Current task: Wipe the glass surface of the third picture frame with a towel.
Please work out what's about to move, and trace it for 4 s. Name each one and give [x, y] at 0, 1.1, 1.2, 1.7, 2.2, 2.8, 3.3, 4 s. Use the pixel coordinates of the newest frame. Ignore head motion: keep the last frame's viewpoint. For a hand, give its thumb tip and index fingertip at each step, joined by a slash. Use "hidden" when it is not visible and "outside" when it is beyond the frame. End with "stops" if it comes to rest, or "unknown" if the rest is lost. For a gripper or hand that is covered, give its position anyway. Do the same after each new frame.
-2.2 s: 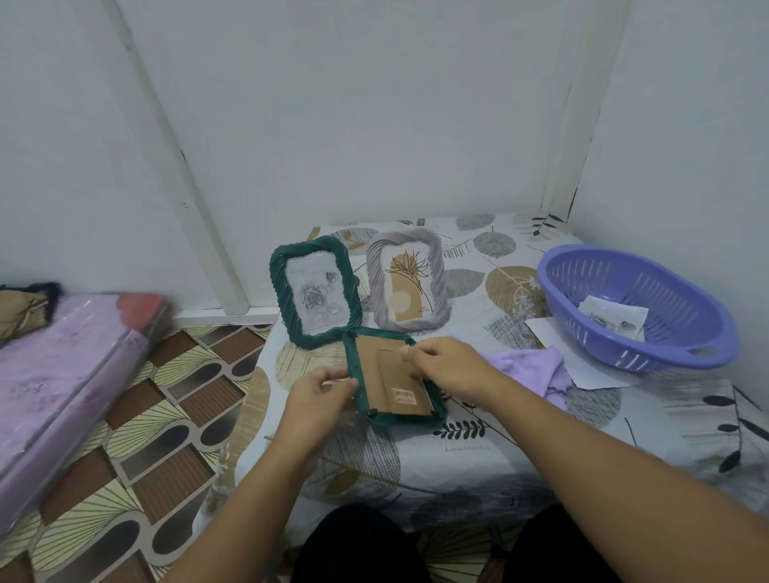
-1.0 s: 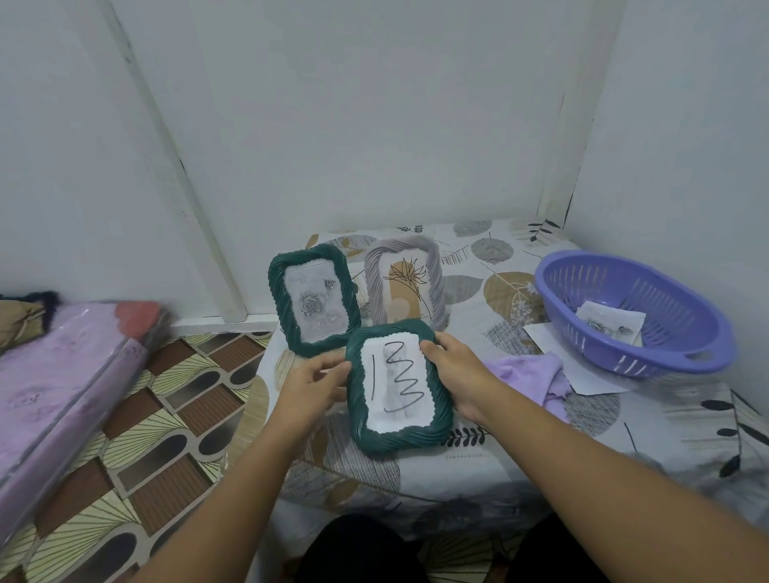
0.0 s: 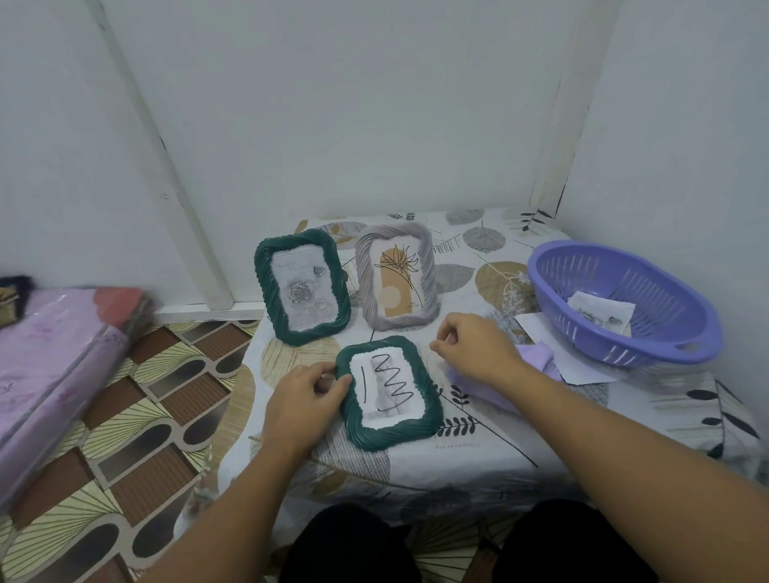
lilac cloth towel: [517, 370] [465, 374] [465, 374] [463, 348] [468, 349] [436, 385] [444, 375] [425, 369]
right hand: [431, 341]/[439, 344] [458, 343]/[463, 342] [455, 342]/[464, 340] [444, 336]/[452, 358] [485, 302]/[481, 321] [411, 351]/[411, 360] [401, 388]/[411, 393] [370, 373]/[366, 357]

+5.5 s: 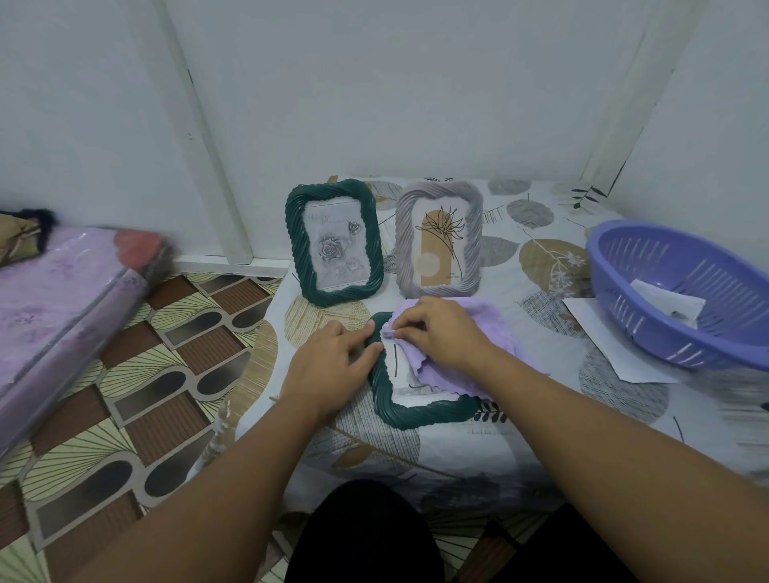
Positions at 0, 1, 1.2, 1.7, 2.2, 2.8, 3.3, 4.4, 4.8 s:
lilac cloth towel: [457, 349] [466, 353] [466, 353] [466, 355] [469, 357] [469, 360] [468, 368] [483, 346] [481, 362]
right hand: [395, 330]/[390, 331] [394, 340]/[392, 340] [394, 339]/[393, 340] [396, 350]/[396, 351] [395, 350]/[394, 350] [394, 356]/[396, 357] [397, 373]/[397, 370] [469, 277]/[463, 278] [428, 315]/[435, 321]

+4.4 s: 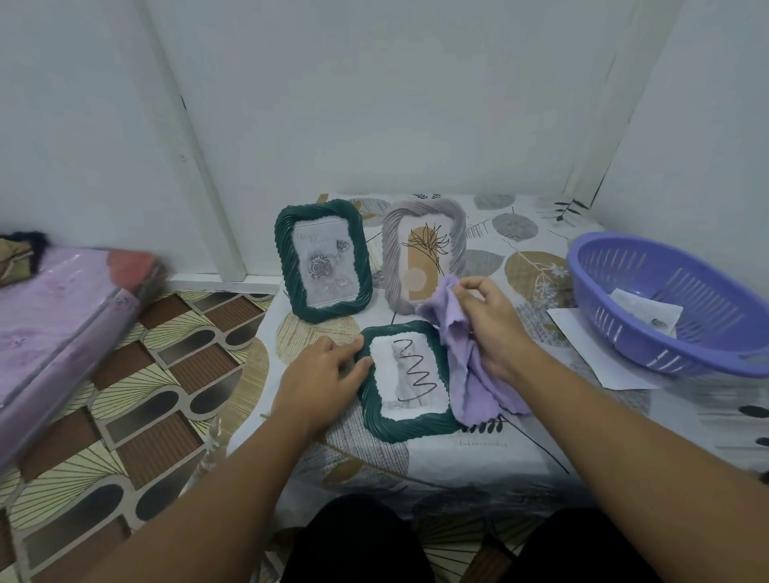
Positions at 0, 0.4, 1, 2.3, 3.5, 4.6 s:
lilac cloth towel: [469, 358] [468, 374] [462, 373] [462, 375] [467, 381] [463, 385]
right hand: [453, 291]/[448, 292] [416, 329]/[422, 335] [399, 333]/[402, 335] [399, 336]/[396, 338] [414, 331]/[409, 335] [403, 344]/[400, 346]

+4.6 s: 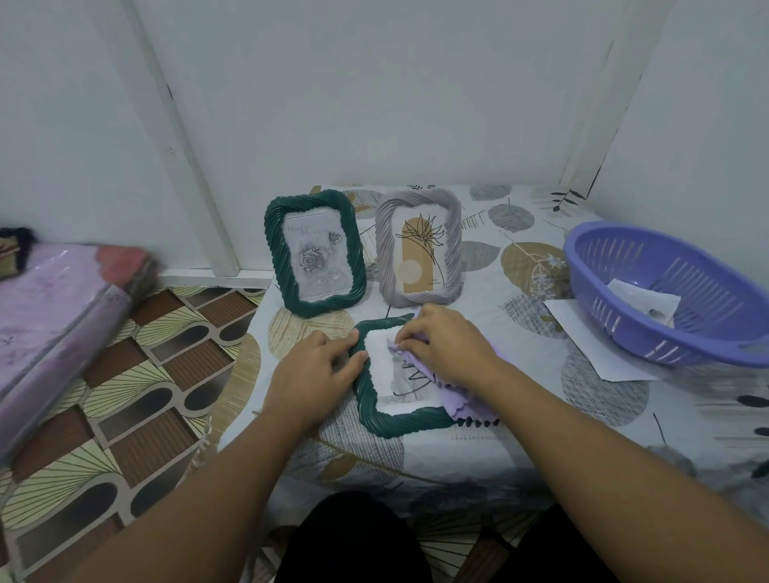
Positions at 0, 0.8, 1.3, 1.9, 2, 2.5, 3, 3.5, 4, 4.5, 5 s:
lilac cloth towel: [459, 379] [459, 380] [461, 383] [469, 389] [472, 388] [474, 395] [475, 399] [475, 401] [474, 402] [471, 404] [474, 399]
right hand: [398, 338]/[394, 339] [394, 333]/[391, 335] [402, 337]/[399, 340] [409, 338]/[407, 341] [412, 334]/[410, 337] [415, 335]/[415, 339] [416, 338]/[417, 346] [407, 347]/[406, 352] [403, 352]/[400, 355] [399, 361]/[400, 362] [406, 351]/[406, 353]

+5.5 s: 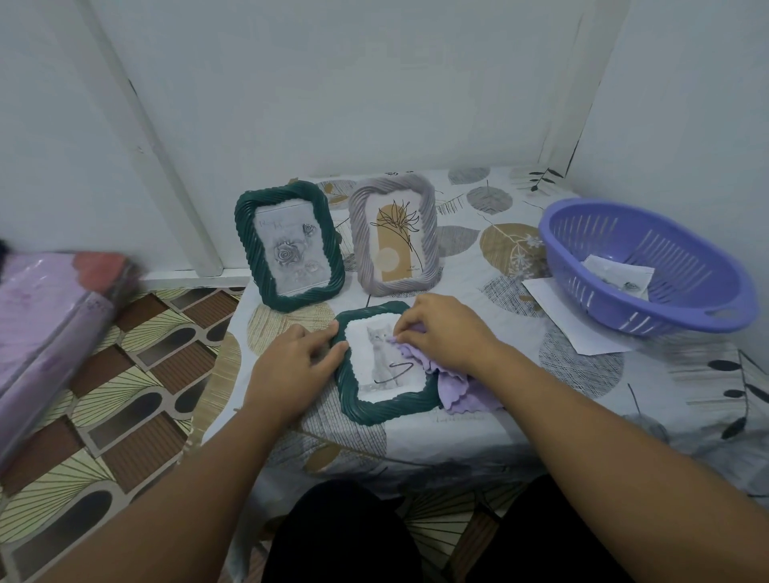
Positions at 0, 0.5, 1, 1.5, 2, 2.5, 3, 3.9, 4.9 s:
lilac cloth towel: [458, 380] [459, 388] [462, 393] [461, 393] [460, 393] [468, 397] [471, 400] [462, 409] [452, 403]
right hand: [392, 334]/[394, 337] [396, 340]/[398, 345] [405, 342]/[408, 349] [389, 349]/[390, 350] [388, 347]/[388, 348] [405, 350]/[406, 354] [406, 350]/[407, 351] [380, 374]/[378, 374] [370, 376]/[370, 374]

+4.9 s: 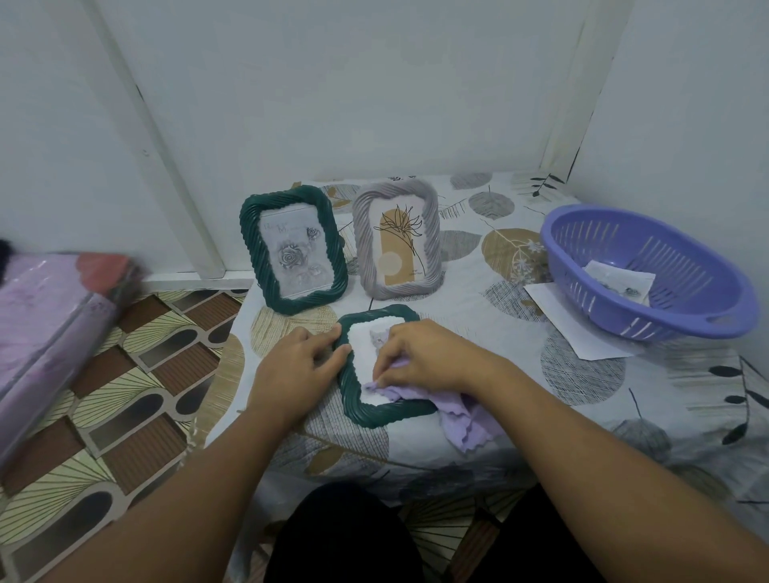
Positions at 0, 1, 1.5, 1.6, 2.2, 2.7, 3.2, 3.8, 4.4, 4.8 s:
green picture frame with cat drawing: [389, 365] [389, 365] [389, 365] [389, 365] [389, 365] [389, 365] [390, 365] [394, 357] [406, 322] [435, 295]
lilac cloth towel: [454, 406] [451, 381] [448, 384] [447, 383] [465, 377] [491, 381] [515, 381] stops
left hand: [344, 344]/[338, 322] [345, 344]/[339, 322] [343, 344]/[338, 322] [344, 344]/[339, 323] [345, 343]/[338, 321] [345, 343]/[340, 322] [352, 338]/[332, 361] [357, 333]/[368, 335] [359, 300]/[370, 298] [394, 272]/[411, 269]
right hand: [373, 379]/[373, 377] [360, 372]/[361, 371] [363, 376]/[361, 374] [361, 371]/[360, 370] [401, 324]/[400, 330] [435, 319]/[438, 324] [424, 313]/[427, 335] [422, 303]/[423, 329] [463, 253]/[400, 298] [490, 235]/[435, 259]

